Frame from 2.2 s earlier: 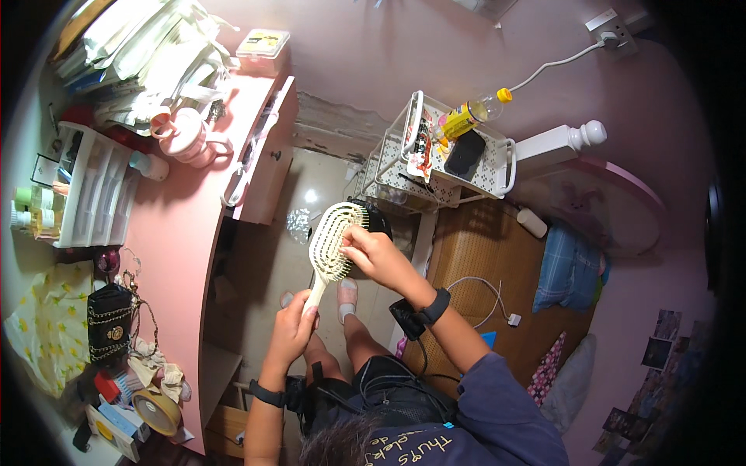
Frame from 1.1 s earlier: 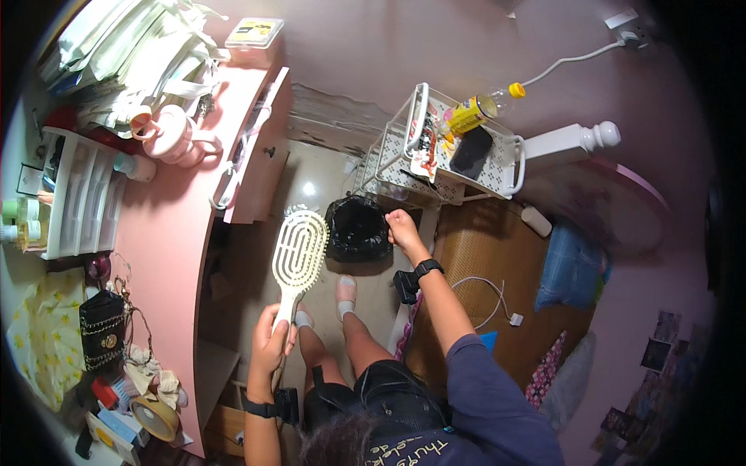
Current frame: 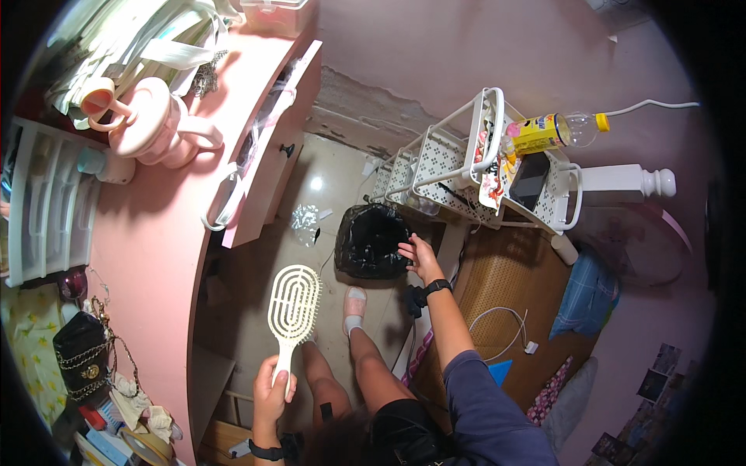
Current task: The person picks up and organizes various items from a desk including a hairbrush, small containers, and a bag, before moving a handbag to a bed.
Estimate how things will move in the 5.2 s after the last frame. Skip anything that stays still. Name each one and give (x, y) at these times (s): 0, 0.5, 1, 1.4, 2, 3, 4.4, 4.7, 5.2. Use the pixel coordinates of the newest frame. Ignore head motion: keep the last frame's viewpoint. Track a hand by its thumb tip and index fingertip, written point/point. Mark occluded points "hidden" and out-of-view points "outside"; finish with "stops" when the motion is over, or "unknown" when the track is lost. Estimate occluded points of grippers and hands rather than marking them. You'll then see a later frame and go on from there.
cream vented hairbrush: (293, 315) (304, 311) (320, 293) (330, 300) (361, 339) (356, 383) (132, 366) (144, 397) (145, 357)
left hand: (285, 369)/(289, 360) (293, 367)/(297, 357) (305, 365)/(310, 353) (315, 380)/(316, 364) (306, 433)/(314, 419) (311, 460)/(307, 450) (170, 420)/(175, 409) (181, 439)/(185, 429) (172, 393)/(178, 385)
right hand: (411, 235)/(409, 236) (406, 255)/(406, 245) (385, 262)/(380, 244) (370, 296)/(368, 272) (437, 394)/(444, 381) (409, 415)/(445, 384) (437, 249)/(437, 238) (435, 247)/(439, 231) (427, 252)/(426, 245)

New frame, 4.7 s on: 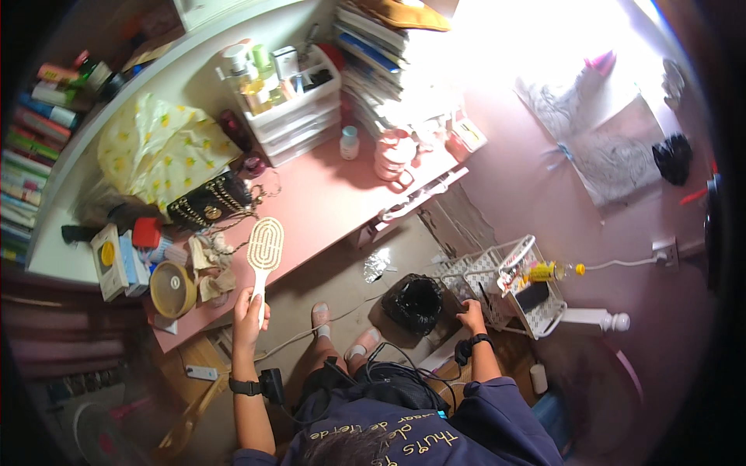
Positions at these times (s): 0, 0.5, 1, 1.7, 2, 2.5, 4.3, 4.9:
cream vented hairbrush: (263, 254) (271, 241) (317, 170) (371, 124) (398, 140) (415, 150) (419, 167) (400, 168)
translucent organizer top drawer: (298, 120) (298, 120) (298, 120) (298, 120) (293, 125) (302, 125) (312, 145) (312, 145)
left hand: (257, 294)/(262, 293) (266, 272)/(271, 272) (290, 221)/(296, 206) (274, 180)/(279, 172) (286, 135)/(293, 134) (295, 145)/(304, 144) (333, 129)/(330, 121) (248, 237)/(247, 229)
right hand: (455, 312)/(462, 305) (452, 307)/(453, 304) (380, 224)/(388, 195) (374, 136)/(374, 128) (404, 153)/(402, 145) (417, 164)/(416, 153) (425, 178)/(425, 167) (407, 179)/(405, 169)

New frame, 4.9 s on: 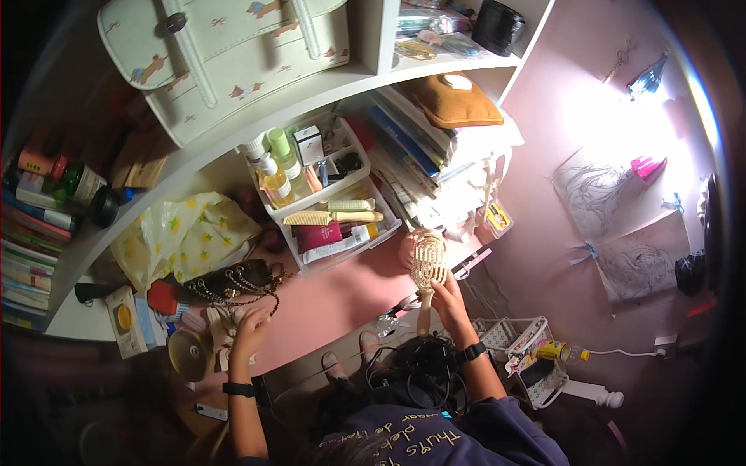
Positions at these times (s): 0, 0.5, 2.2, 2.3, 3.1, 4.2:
cream vented hairbrush: (428, 269) (402, 269) (312, 222) (314, 221) (320, 221) hidden
translucent organizer top drawer: (339, 231) (339, 231) (339, 231) (339, 231) (342, 233) (325, 212)
left hand: (270, 319)/(268, 308) (278, 335)/(279, 328) (319, 249)/(314, 231) (320, 250)/(313, 232) (320, 265)/(318, 245) (289, 233)/(249, 209)
right hand: (433, 281)/(432, 265) (403, 300)/(412, 265) (360, 230)/(357, 217) (364, 233)/(361, 219) (367, 273)/(357, 263) (338, 249)/(329, 219)

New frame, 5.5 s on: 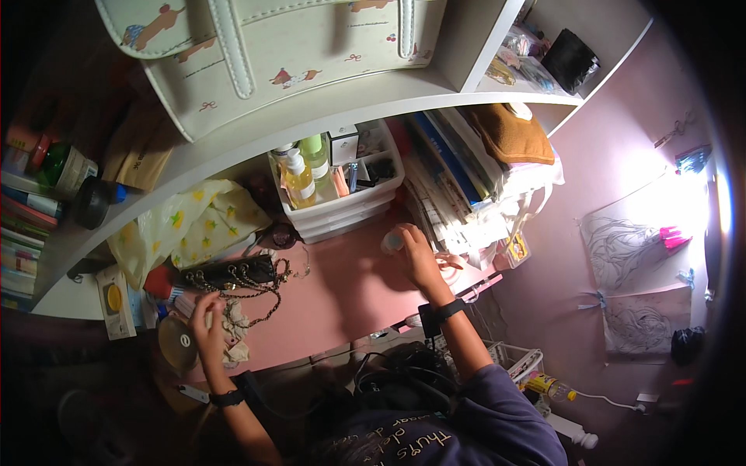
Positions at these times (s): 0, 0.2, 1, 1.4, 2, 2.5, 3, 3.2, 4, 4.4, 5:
small white bottle with blue cap: (393, 241) (391, 243) (377, 262) (356, 263) (356, 261) (362, 241) (374, 230) (368, 231) stops
plastic bag with yellow fruit print: (189, 223) (189, 223) (189, 223) (189, 223) (189, 223) (189, 223) (189, 223) (189, 223) (189, 223) (174, 258) (251, 295)
left hand: (216, 304)/(215, 295) (191, 328)/(191, 319) (181, 371)/(181, 363) (175, 369)/(176, 361) (182, 364)/(184, 356) (176, 380)/(176, 373) (181, 381)/(183, 374) (185, 381)/(186, 375) (174, 336)/(160, 319) (173, 297)/(145, 279) (196, 329)/(159, 297)
right hand: (397, 251)/(395, 231) (395, 250)/(394, 227) (379, 264)/(382, 246) (359, 265)/(357, 250) (357, 265)/(360, 248) (367, 241)/(371, 227) (380, 231)/(384, 212) (376, 232)/(382, 212) (231, 201)/(224, 165) (206, 251)/(190, 244) (312, 349)/(305, 310)

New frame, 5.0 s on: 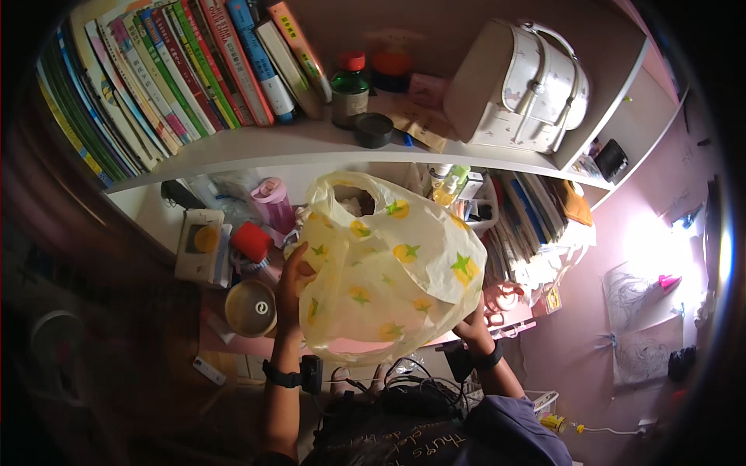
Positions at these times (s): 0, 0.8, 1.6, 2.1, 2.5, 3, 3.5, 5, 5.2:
plastic bag with yellow fruit print: (387, 268) (425, 302) (410, 267) (412, 272) (391, 274) (406, 267) (404, 291) (395, 313) (393, 313)
left hand: (330, 283)/(304, 244) (381, 346)/(394, 303) (355, 273)/(322, 235) (353, 301)/(358, 296) (333, 303)/(345, 298) (336, 293)/(338, 277) (323, 299)/(330, 295) (378, 350)/(391, 318) (378, 348)/(392, 316)
right hand: (442, 310)/(446, 278) (484, 300)/(482, 294) (476, 284)/(471, 276) (462, 299)/(457, 284) (434, 303)/(425, 298) (473, 287)/(463, 277) (478, 289)/(468, 286) (425, 334)/(425, 300) (424, 337)/(424, 300)

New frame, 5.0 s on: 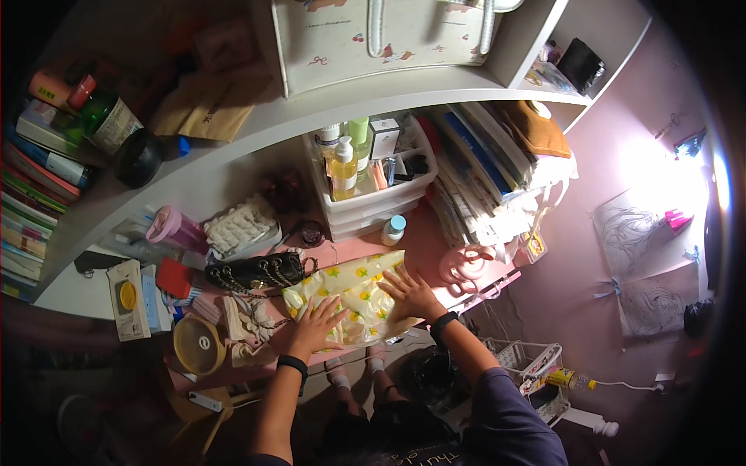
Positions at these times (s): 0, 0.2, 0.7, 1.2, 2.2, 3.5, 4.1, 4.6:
plastic bag with yellow fruit print: (353, 299) (351, 300) (349, 304) (360, 315) hidden (360, 320) (336, 337) (300, 363)
left hand: (342, 348)/(346, 310) (342, 346)/(346, 308) (353, 337)/(373, 326) (352, 356)/(355, 347) unknown
right hand: (391, 317)/(379, 281) (391, 320)/(380, 280) (366, 271)/(347, 258) (385, 333)/(361, 323) unknown

